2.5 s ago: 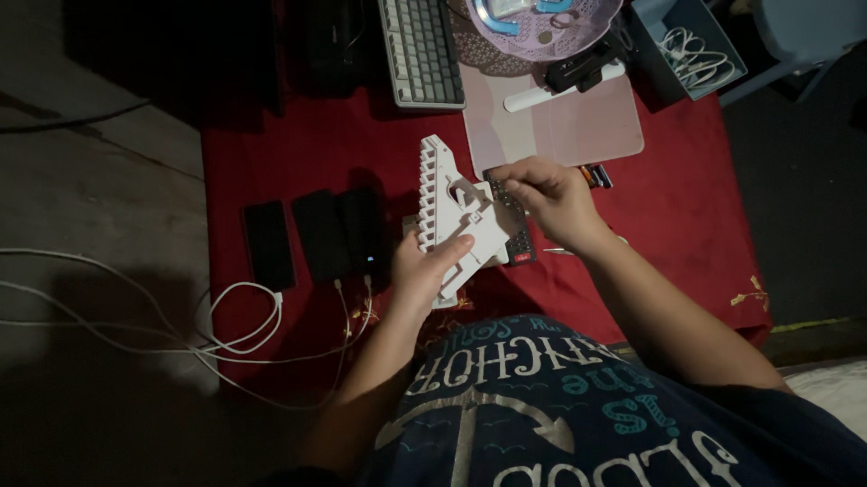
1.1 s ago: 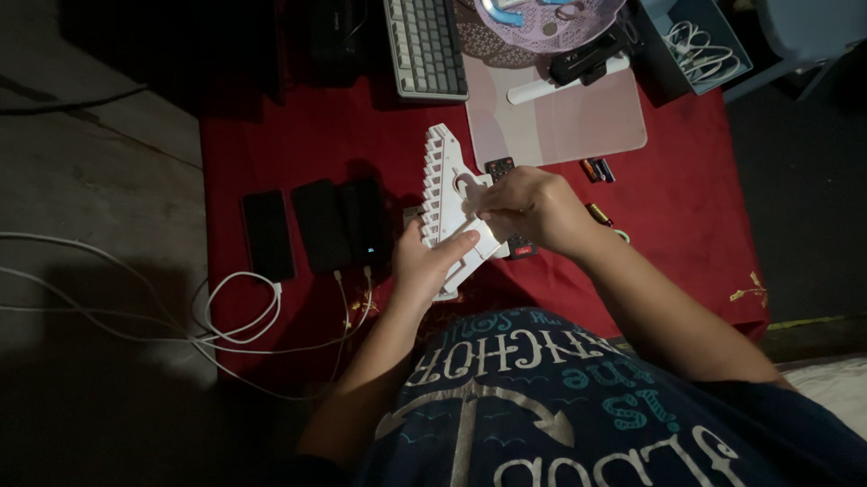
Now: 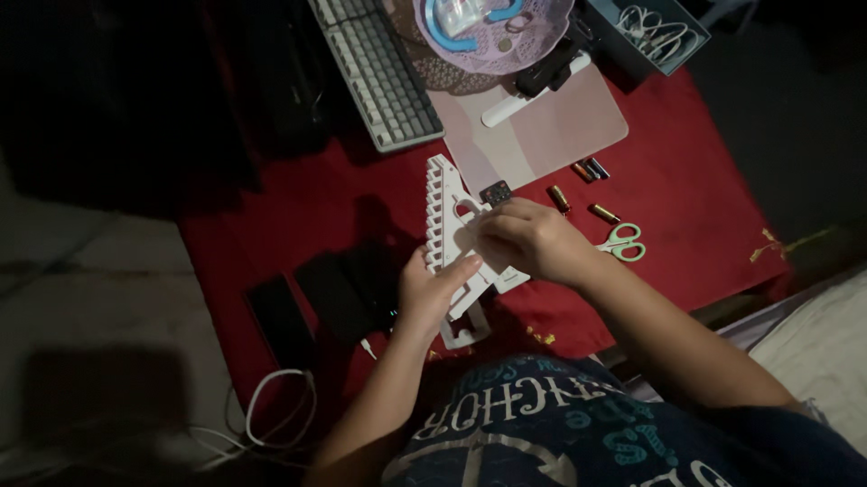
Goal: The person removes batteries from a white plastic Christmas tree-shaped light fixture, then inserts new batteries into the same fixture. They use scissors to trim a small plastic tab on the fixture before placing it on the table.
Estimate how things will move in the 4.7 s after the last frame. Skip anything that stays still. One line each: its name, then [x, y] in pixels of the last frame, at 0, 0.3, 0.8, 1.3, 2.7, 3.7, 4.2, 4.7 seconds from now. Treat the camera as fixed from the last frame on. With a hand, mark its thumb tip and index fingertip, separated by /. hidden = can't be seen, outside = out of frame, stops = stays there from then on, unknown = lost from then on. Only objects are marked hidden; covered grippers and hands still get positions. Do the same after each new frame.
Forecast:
left hand: [475, 259]/[458, 243] [474, 258]/[459, 238] [481, 262]/[464, 240] [476, 264]/[454, 243] [474, 266]/[450, 246] [466, 263]/[443, 245] stops

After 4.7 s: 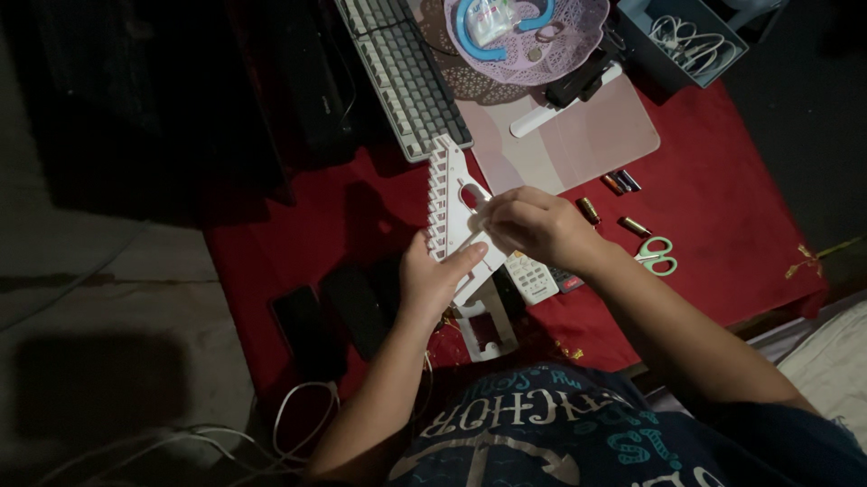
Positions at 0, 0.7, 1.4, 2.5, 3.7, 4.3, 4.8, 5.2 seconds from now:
white triangular plastic fixture: [455, 218] [455, 218] [449, 219] [442, 212] [442, 214] [439, 210] stops
green-handled scissors: [648, 257] [648, 257] [648, 257] [625, 242] [544, 219] [534, 224] [534, 224] [528, 230]
left hand: [480, 247]/[456, 231] [480, 243]/[457, 228] [475, 242]/[454, 228] [461, 237]/[439, 225] [466, 247]/[429, 233] stops
right hand: [493, 234]/[494, 218] [494, 233]/[486, 219] [493, 233]/[481, 218] [640, 257]/[649, 228] [568, 230]/[571, 224] [561, 242]/[555, 232] [556, 243]/[555, 233] [552, 250]/[546, 243]

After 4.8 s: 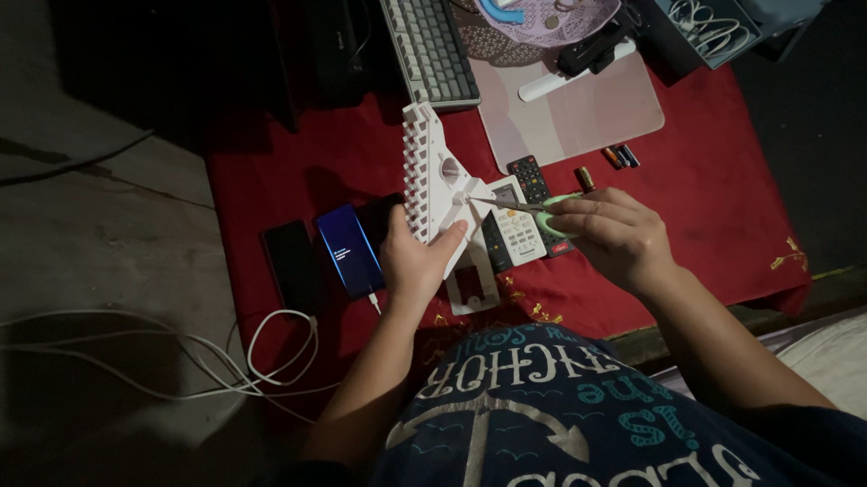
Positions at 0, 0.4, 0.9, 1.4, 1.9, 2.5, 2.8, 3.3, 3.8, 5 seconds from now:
white triangular plastic fixture: [438, 188] [436, 189] [435, 187] [434, 184] [432, 185] [437, 184] [436, 183] [429, 180] [437, 175] [433, 171]
right hand: [557, 230]/[557, 220] [551, 237]/[547, 229] [548, 235]/[549, 224] [571, 195]/[552, 180] [555, 198]/[546, 173] [551, 204]/[546, 157] [536, 220]/[542, 165] [546, 214]/[543, 181] [547, 212]/[557, 160] [528, 245]/[536, 189]

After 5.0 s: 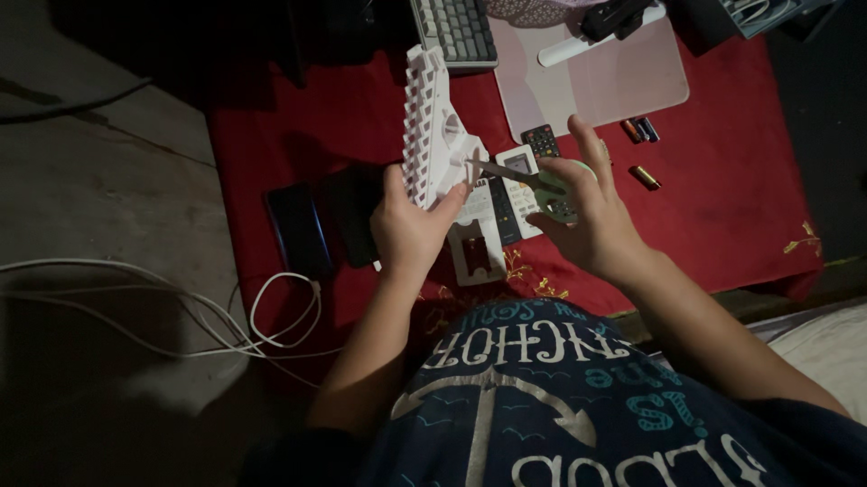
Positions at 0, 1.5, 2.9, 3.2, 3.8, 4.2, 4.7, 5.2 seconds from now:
white triangular plastic fixture: [436, 139] [444, 142] [437, 143] [439, 144] [436, 151] [440, 156] stops
green-handled scissors: [534, 183] [538, 177] [530, 185] [530, 202] [514, 213] [524, 226] [533, 209] [528, 191]
left hand: [461, 187]/[418, 174] [461, 191]/[418, 173] [456, 192]/[413, 175] [457, 196]/[415, 176] [456, 201]/[414, 188] [453, 205]/[413, 188] [453, 207]/[413, 190] [456, 211]/[419, 197]
right hand: [531, 220]/[543, 160] [556, 192]/[553, 170] [530, 210]/[542, 168] [556, 180]/[539, 173] [510, 249]/[513, 202] [519, 203]/[509, 221] [572, 152]/[516, 194] [564, 179]/[552, 175]

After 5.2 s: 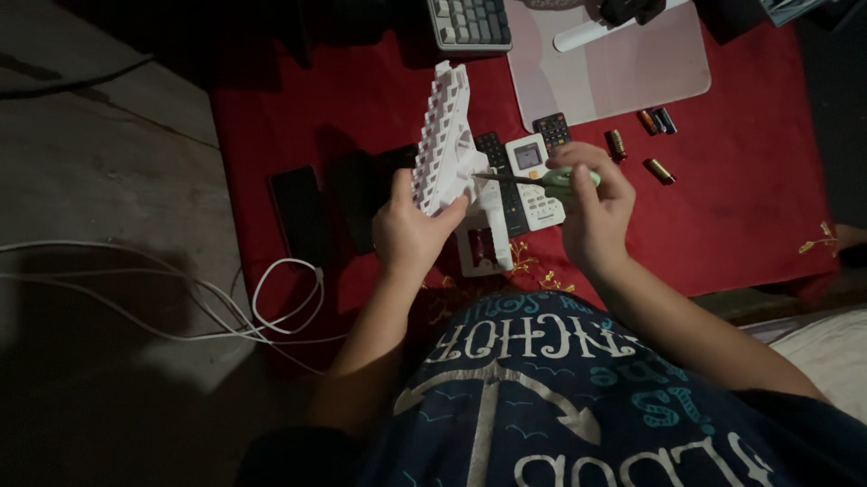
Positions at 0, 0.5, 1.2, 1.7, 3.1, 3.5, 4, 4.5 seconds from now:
white triangular plastic fixture: [447, 146] [446, 145] [431, 137] [440, 136] [426, 131] [435, 142] [439, 139] [443, 141]
green-handled scissors: [539, 180] [537, 190] [525, 186] [525, 193] [514, 192] [522, 209] [525, 212] [528, 201]
left hand: [462, 198]/[424, 182] [457, 198]/[423, 185] [453, 188]/[408, 171] [455, 190]/[414, 170] [449, 184]/[406, 169] [451, 190]/[412, 172] [454, 192]/[415, 170] [457, 192]/[419, 174]
right hand: [577, 169]/[565, 163] [556, 179]/[553, 181] [524, 236]/[542, 164] [528, 203]/[525, 178] [535, 191]/[525, 184] [535, 202]/[518, 204] [561, 172]/[511, 191] [580, 172]/[530, 194]

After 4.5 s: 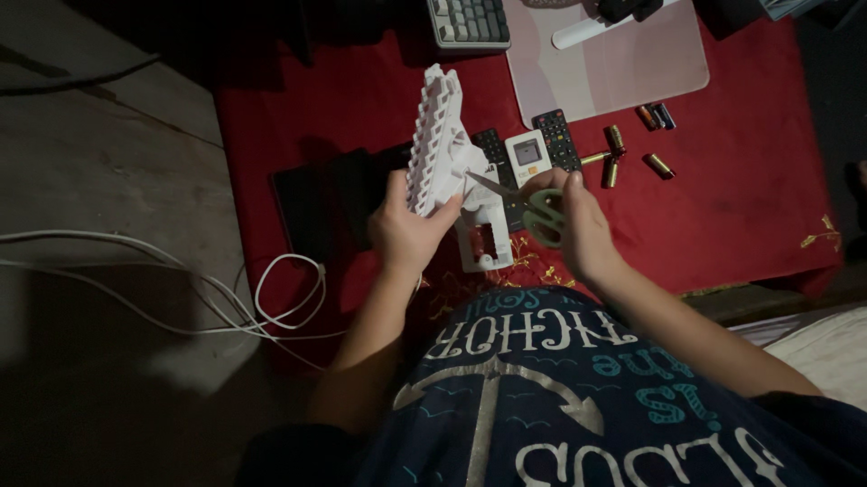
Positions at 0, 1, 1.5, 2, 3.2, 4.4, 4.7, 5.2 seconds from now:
white triangular plastic fixture: [442, 146] [410, 152] [445, 164] [512, 222] [617, 139] [719, 151] stops
green-handled scissors: [527, 202] [559, 214] [601, 224] hidden [606, 220] stops
left hand: [457, 196]/[419, 179] [431, 190]/[400, 180] [455, 203]/[424, 184] [486, 261]/[477, 216] [475, 202]/[461, 176] [459, 205]/[449, 191] [455, 204]/[448, 193] [451, 199]/[447, 194]
right hand: [577, 170]/[529, 194] [580, 195]/[564, 198] [615, 224]/[634, 212] [520, 234]/[515, 193] [604, 195]/[627, 182] [624, 160]/[621, 142] [592, 166]/[608, 152] [628, 131]/[622, 124]

